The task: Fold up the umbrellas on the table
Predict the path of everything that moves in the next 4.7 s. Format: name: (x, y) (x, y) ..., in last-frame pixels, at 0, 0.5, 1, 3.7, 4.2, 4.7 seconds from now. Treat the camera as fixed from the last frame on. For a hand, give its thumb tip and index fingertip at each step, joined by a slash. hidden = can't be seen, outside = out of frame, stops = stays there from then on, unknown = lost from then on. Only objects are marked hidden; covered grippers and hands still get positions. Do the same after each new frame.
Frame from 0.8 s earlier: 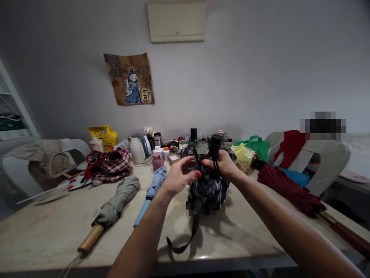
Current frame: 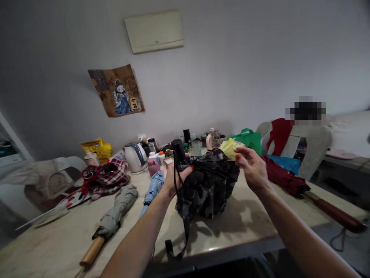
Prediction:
gray camouflage folding umbrella: (203, 184) (198, 188) hidden (191, 188) stops
right hand: (240, 151)/(241, 148) (209, 209)/(210, 206) (229, 179)/(238, 173) (204, 180)/(199, 170) (186, 243)/(191, 197) (204, 204)/(196, 202)

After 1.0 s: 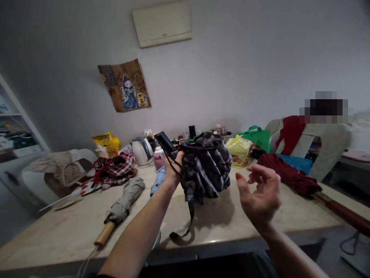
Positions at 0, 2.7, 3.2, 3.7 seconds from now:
right hand: (235, 174)/(246, 169) (210, 175)/(205, 165) (191, 232)/(197, 189) (209, 198)/(202, 195)

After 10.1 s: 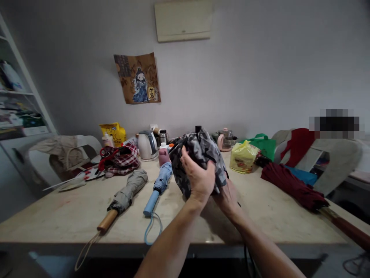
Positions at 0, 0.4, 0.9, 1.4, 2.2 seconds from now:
left hand: (207, 161)/(185, 146) (187, 167)/(187, 165) (189, 165)/(188, 165) (194, 159)/(192, 160) (197, 173)/(194, 170)
right hand: (215, 182)/(210, 175) (219, 185)/(213, 175) (217, 182)/(212, 177) (218, 176)/(214, 165) (217, 193)/(208, 178)

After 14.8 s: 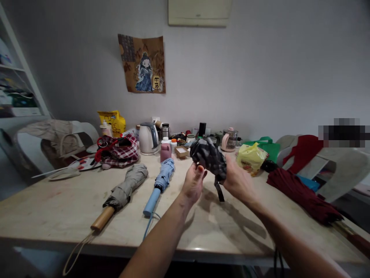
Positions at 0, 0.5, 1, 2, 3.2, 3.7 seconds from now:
gray camouflage folding umbrella: (213, 162) (202, 181) (197, 180) (197, 185) (208, 184) (205, 187)
left hand: (202, 166)/(206, 159) (188, 162)/(190, 160) (180, 156)/(183, 155) (183, 168)/(193, 162) (201, 168)/(204, 168) (196, 166)/(203, 171)
right hand: (222, 176)/(221, 160) (203, 197)/(199, 184) (209, 205)/(207, 176) (206, 207)/(203, 176) (229, 155)/(223, 159) (225, 151)/(217, 155)

